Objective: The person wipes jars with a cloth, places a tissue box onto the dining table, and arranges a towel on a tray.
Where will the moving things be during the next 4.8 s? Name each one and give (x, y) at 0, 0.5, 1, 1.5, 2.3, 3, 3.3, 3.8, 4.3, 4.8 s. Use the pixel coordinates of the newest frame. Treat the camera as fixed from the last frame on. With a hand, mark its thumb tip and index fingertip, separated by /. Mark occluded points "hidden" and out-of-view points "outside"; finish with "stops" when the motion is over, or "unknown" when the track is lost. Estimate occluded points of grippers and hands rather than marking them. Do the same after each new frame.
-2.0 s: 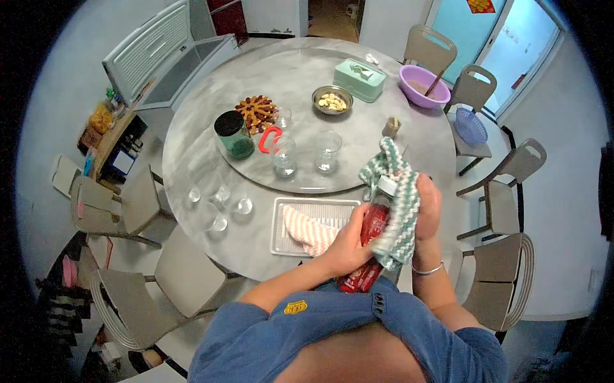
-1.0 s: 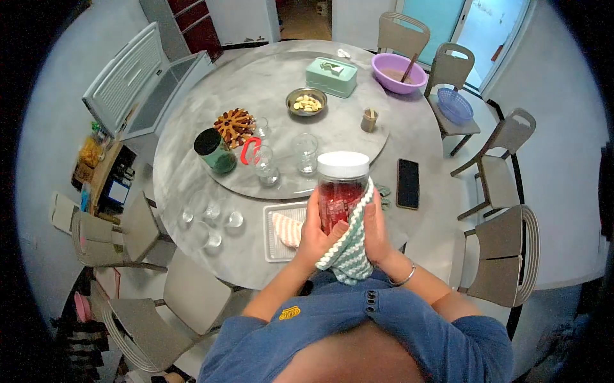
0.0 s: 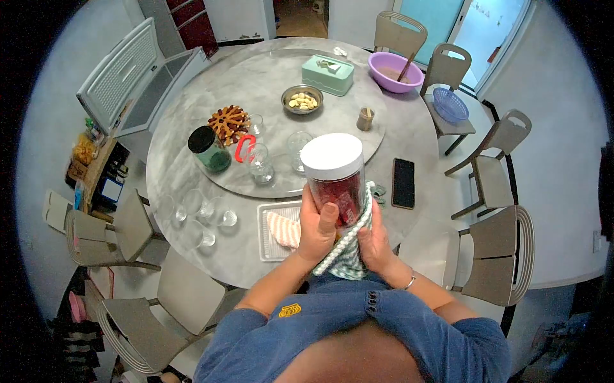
clear jar with white lid and red contents: (337, 182) (374, 136) (350, 122) (343, 118) (344, 127) stops
green jar with black lid: (208, 149) (208, 149) (208, 149) (208, 149) (207, 147) (185, 149) (196, 211) (248, 325) (261, 347) (183, 372)
green and white zigzag cloth: (349, 249) (376, 179) (364, 144) (365, 141) (318, 163) (257, 169) (207, 211) (204, 310) (232, 355) (172, 371)
left hand: (334, 208)/(329, 176) (379, 157)/(356, 121) (356, 138)/(338, 119) (346, 140)/(316, 123) (217, 157)/(184, 141) (190, 155)/(157, 140) (184, 225)/(170, 186) (236, 315)/(244, 276) (240, 340)/(253, 315) outside/(173, 350)
right hand: (361, 227)/(368, 193) (400, 136)/(389, 142) (370, 119)/(363, 125) (376, 121)/(368, 123) (355, 156)/(334, 145) (277, 181)/(270, 164) (205, 238)/(205, 197) (220, 329)/(197, 312) (211, 348)/(215, 344) (151, 355)/(150, 352)

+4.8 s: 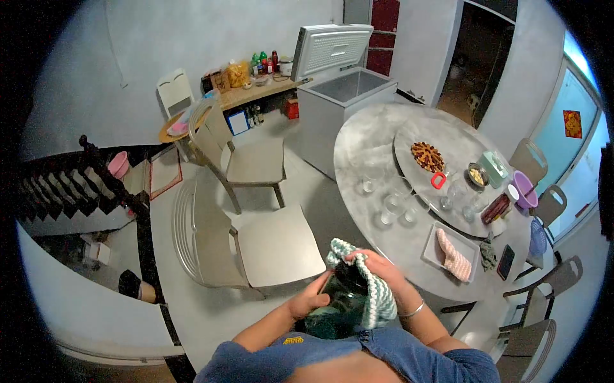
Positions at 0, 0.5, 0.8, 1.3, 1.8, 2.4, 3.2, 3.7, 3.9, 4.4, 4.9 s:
green jar with black lid: (343, 299) (321, 249) (355, 256) (367, 250) (368, 258) (374, 269) (380, 291) (377, 260) (380, 271) (358, 249) (373, 271)
green and white zigzag cloth: (371, 284) (334, 285) (368, 290) (376, 279) (384, 285) (396, 279) (415, 278) (387, 294) (398, 298) (370, 288) (408, 289)
left hand: (330, 298)/(348, 272) (323, 266)/(302, 231) (328, 254)/(328, 227) (353, 248)/(351, 232) (353, 252)/(372, 244) (381, 273)/(379, 248) (386, 300)/(384, 264) (375, 271)/(353, 236) (365, 270)/(363, 238) (364, 262)/(340, 233) (384, 302)/(348, 240)
right hand: (366, 256)/(348, 255) (327, 286)/(352, 243) (379, 266)/(379, 235) (366, 278)/(398, 233) (384, 267)/(399, 231) (401, 251)/(408, 221) (409, 253)/(390, 244) (393, 274)/(400, 241) (411, 260)/(388, 250) (366, 282)/(388, 242) (386, 279)/(380, 265)

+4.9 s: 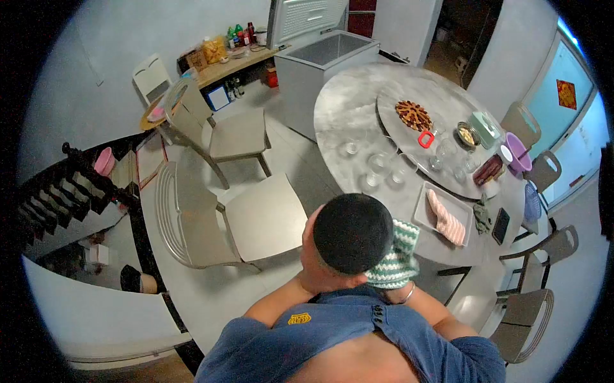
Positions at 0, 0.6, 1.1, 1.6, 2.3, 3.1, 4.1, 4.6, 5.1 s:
green jar with black lid: (351, 241) (371, 241) (389, 237) (406, 232) (392, 173) (357, 85) (362, 98) (357, 107) (360, 108)
green and white zigzag cloth: (396, 257) (407, 248) (393, 271) (405, 253) (409, 209) (372, 119) (383, 110) (360, 95) (363, 95)
left hand: (365, 276)/(320, 208) (379, 269)/(345, 214) (393, 275)/(391, 240) (411, 245)/(390, 210) (404, 204)/(372, 158) (364, 97)/(347, 76) (366, 110)/(353, 89) (363, 112)/(351, 95) (348, 111)/(345, 100)
right hand: (371, 247)/(365, 232) (388, 246)/(389, 223) (394, 255)/(388, 233) (422, 243)/(430, 209) (411, 198)/(401, 191) (380, 90)/(372, 98) (383, 86)/(381, 95) (359, 85)/(362, 75) (369, 94)/(372, 89)

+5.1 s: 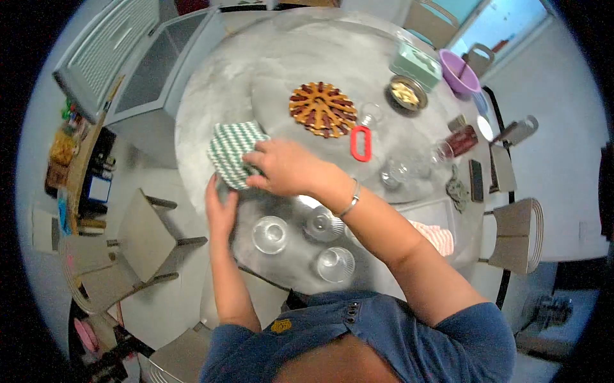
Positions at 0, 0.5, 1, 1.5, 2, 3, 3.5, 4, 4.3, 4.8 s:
pink and white striped towel: (434, 237) (434, 237) (422, 233) (434, 242) (431, 247) (445, 252) (428, 237) (430, 236) (436, 238) (438, 240)
ribbed clear glass: (324, 224) (324, 224) (324, 224) (343, 222) (351, 222) (365, 234) (360, 237) (365, 239) stops
left hand: (233, 192)/(216, 175) (304, 255)/(304, 245) (416, 278)/(416, 267) (382, 243)/(347, 236) (382, 235)/(345, 229) (385, 247)/(360, 231) (379, 248)/(351, 232) (376, 256)/(356, 241) (379, 279)/(376, 272) (420, 264)/(420, 257)
right hand: (253, 183)/(250, 157) (442, 230)/(440, 218) (432, 241)/(432, 237) (445, 228)/(431, 229) (443, 233)/(426, 232) (462, 235)/(448, 232) (444, 226)/(440, 220) (435, 257)/(437, 247) (461, 237)/(460, 230) (450, 256)/(453, 241)

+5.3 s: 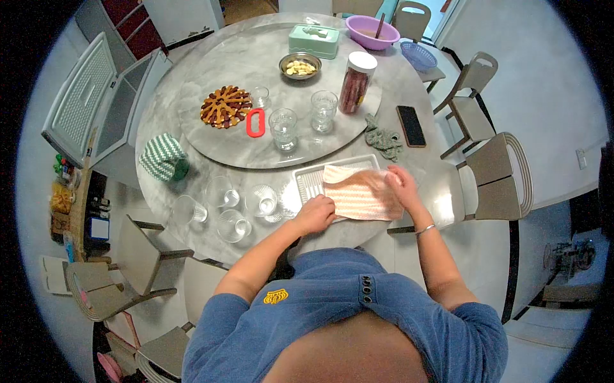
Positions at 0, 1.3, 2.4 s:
pink and white striped towel: (362, 193) (346, 193) (347, 186)
left hand: (335, 217)/(330, 214) (306, 186)/(309, 190) (314, 190)/(313, 176)
right hand: (388, 178)/(388, 174) (379, 227)/(376, 218) (377, 182)/(384, 179)

